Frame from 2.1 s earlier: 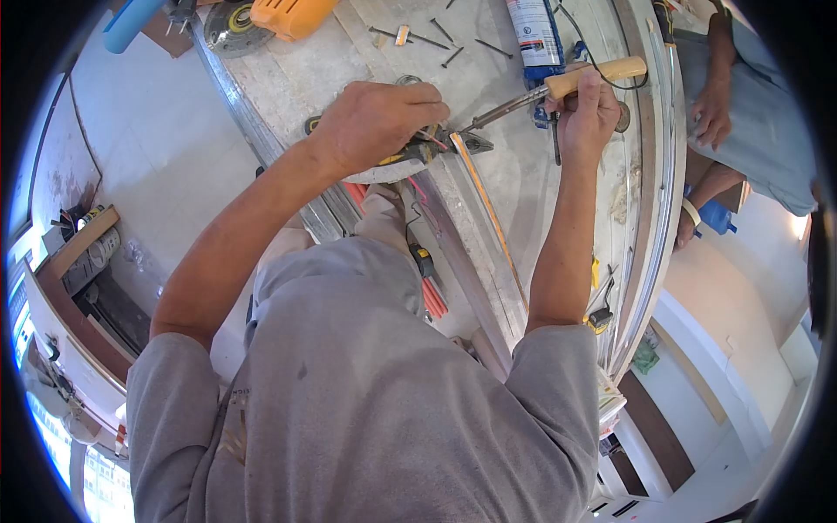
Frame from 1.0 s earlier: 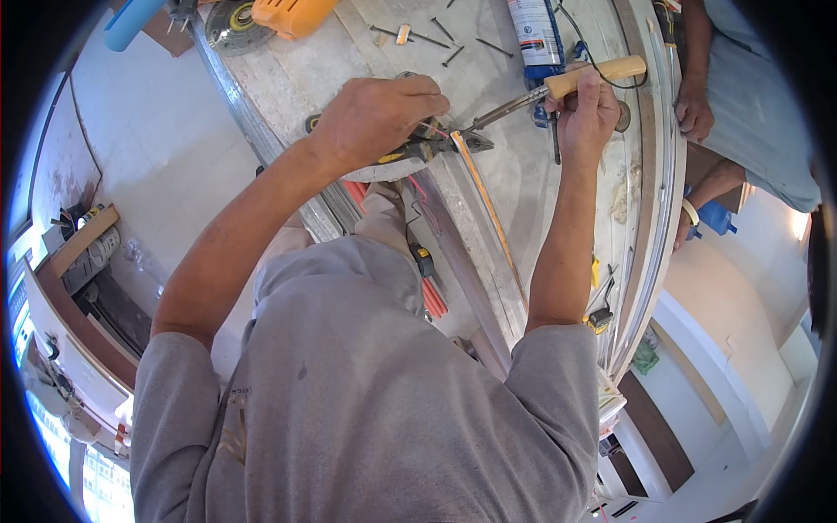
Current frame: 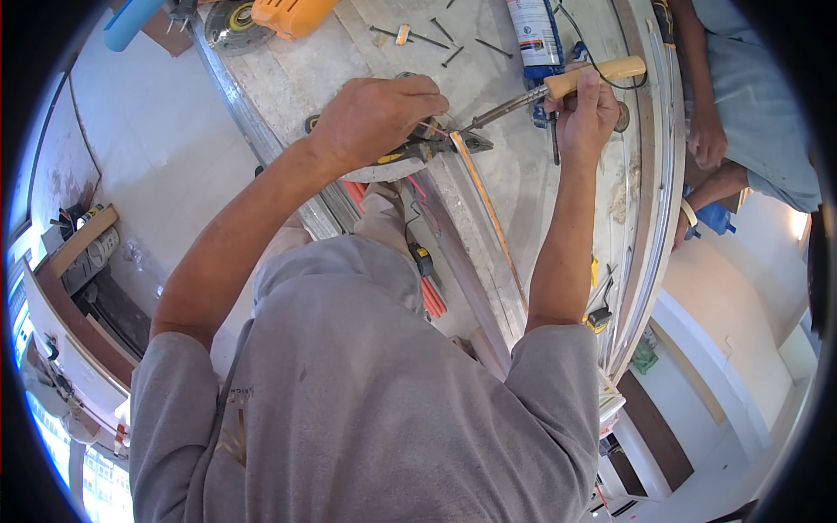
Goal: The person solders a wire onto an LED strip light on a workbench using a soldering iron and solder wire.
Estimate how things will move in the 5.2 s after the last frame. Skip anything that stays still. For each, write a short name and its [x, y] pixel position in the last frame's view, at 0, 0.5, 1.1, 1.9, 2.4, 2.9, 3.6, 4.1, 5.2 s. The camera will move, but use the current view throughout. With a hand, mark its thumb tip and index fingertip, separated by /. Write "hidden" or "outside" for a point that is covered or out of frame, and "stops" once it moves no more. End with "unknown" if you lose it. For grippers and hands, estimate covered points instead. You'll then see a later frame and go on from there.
wooden-handled soldering iron: [549, 89] [549, 88] [549, 88] [573, 117] [579, 136] [586, 135] [590, 107] [593, 111] [531, 24]
small coil of solder wire: hidden hidden [408, 78] hidden hidden [492, 205] [414, 116] hidden [391, 85]
right hand: [591, 73]/[565, 70] [589, 72]/[564, 70] [593, 72]/[564, 72] [626, 115]/[593, 108] [623, 141]/[594, 133] [627, 141]/[599, 135] [640, 106]/[609, 101] [634, 108]/[605, 109] [593, 59]/[548, 30]

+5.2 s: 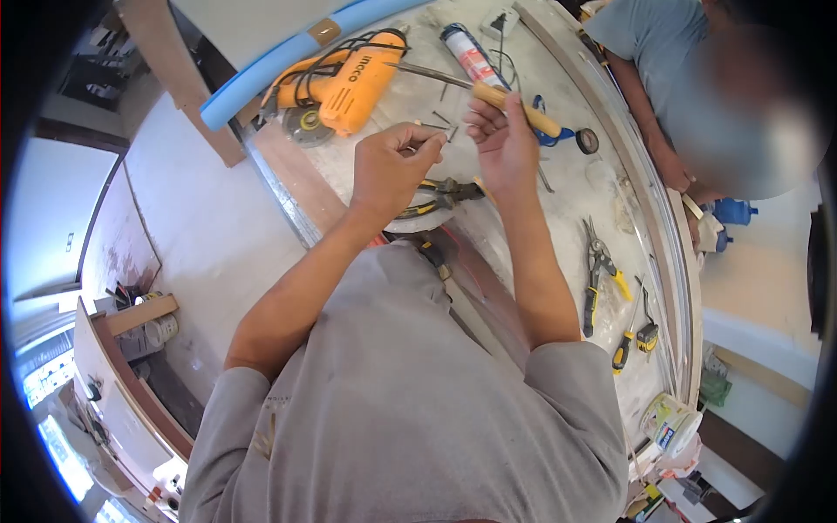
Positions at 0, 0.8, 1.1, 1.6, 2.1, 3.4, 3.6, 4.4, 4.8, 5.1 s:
wooden-handled soldering iron: [477, 90] [478, 76] [472, 90] [532, 101] [527, 133] [540, 119] [528, 119] [525, 127] stops
small coil of solder wire: [413, 141] [435, 126] [410, 142] [405, 148] [358, 150] [399, 146] [417, 145] [433, 154] stops
left hand: [441, 139]/[439, 142] [459, 121]/[456, 117] [421, 137]/[430, 127] [409, 165]/[423, 158] [369, 150]/[369, 147] [405, 163]/[417, 158] [416, 163]/[433, 156] [423, 168]/[444, 160] stops
right hand: [516, 95]/[488, 90] [480, 102]/[501, 84] [485, 99]/[490, 83] [561, 88]/[533, 93] [547, 104]/[544, 122] [559, 93]/[544, 119] [548, 103]/[537, 119] [541, 105]/[525, 115] stops

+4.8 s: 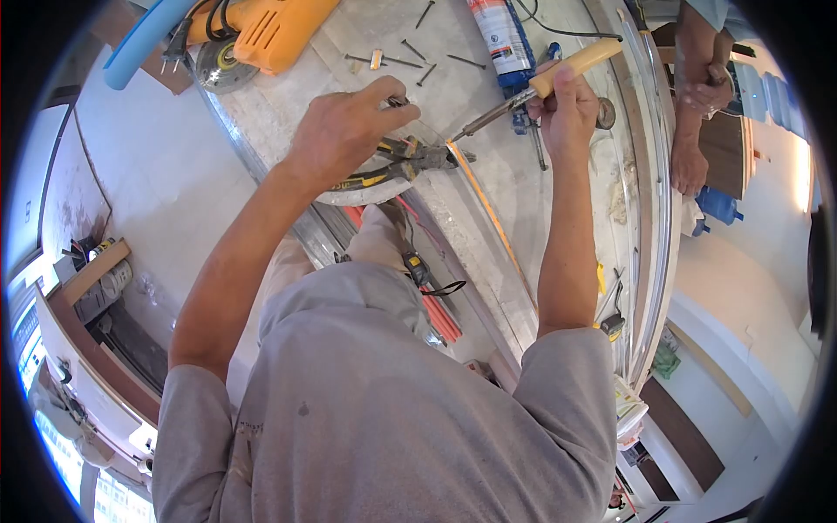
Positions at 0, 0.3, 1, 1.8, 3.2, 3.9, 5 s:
wooden-handled soldering iron: [534, 89] [533, 88] [532, 91] [531, 91] [597, 11] [356, 80] [375, 25]
small coil of solder wire: [395, 102] [397, 103] [398, 104] [399, 104] [329, 156] hidden [458, 190]
left hand: [379, 120]/[411, 112] [382, 122]/[412, 114] [380, 123]/[410, 114] [380, 123]/[412, 115] [352, 160]/[360, 143] [387, 76]/[385, 96] [292, 33]/[349, 38]
right hand: [569, 67]/[539, 73] [566, 67]/[538, 73] [562, 68]/[535, 74] [561, 70]/[535, 74] outside/[596, 4] [398, 88]/[411, 80] [435, 177]/[428, 165]

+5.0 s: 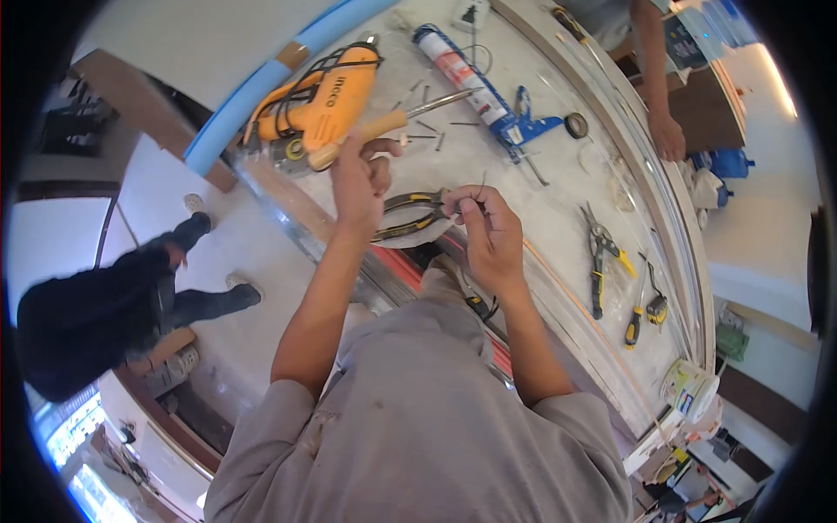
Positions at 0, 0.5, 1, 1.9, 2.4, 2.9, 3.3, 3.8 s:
wooden-handled soldering iron: [400, 118] [419, 112] [447, 96] [433, 135] [395, 164] stops
small coil of solder wire: [476, 204] [443, 155] [469, 133] [528, 151] [550, 160] [512, 149] [505, 160] [503, 160]
left hand: [354, 130]/[386, 129] [369, 126]/[407, 127] [411, 175]/[372, 143] [393, 124]/[410, 117] [369, 157]/[381, 152] [379, 165]/[387, 160] stops
right hand: [460, 199]/[454, 195] [406, 132]/[410, 124] [435, 102]/[431, 111] [429, 193]/[430, 168] [529, 169]/[525, 161] [500, 154]/[498, 150] [492, 164]/[489, 159] [492, 163]/[488, 159]

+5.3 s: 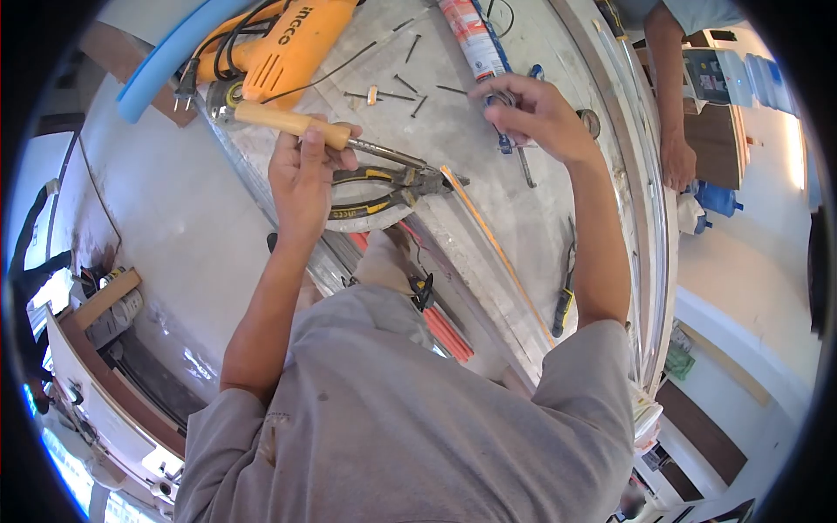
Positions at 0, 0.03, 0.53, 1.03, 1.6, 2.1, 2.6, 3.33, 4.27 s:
small coil of solder wire: [497, 102] [492, 97] [428, 93] [415, 107] [418, 112] [418, 113] [418, 114] hidden hidden
left hand: [308, 130]/[327, 118] [308, 130]/[327, 118] [313, 131]/[329, 121] [317, 130]/[333, 121] [322, 130]/[337, 122] [328, 131]/[340, 119] stops
right hand: [489, 117]/[474, 99] [484, 114]/[471, 97] [419, 101]/[411, 102] [409, 117]/[395, 111] [411, 128]/[394, 117] stops

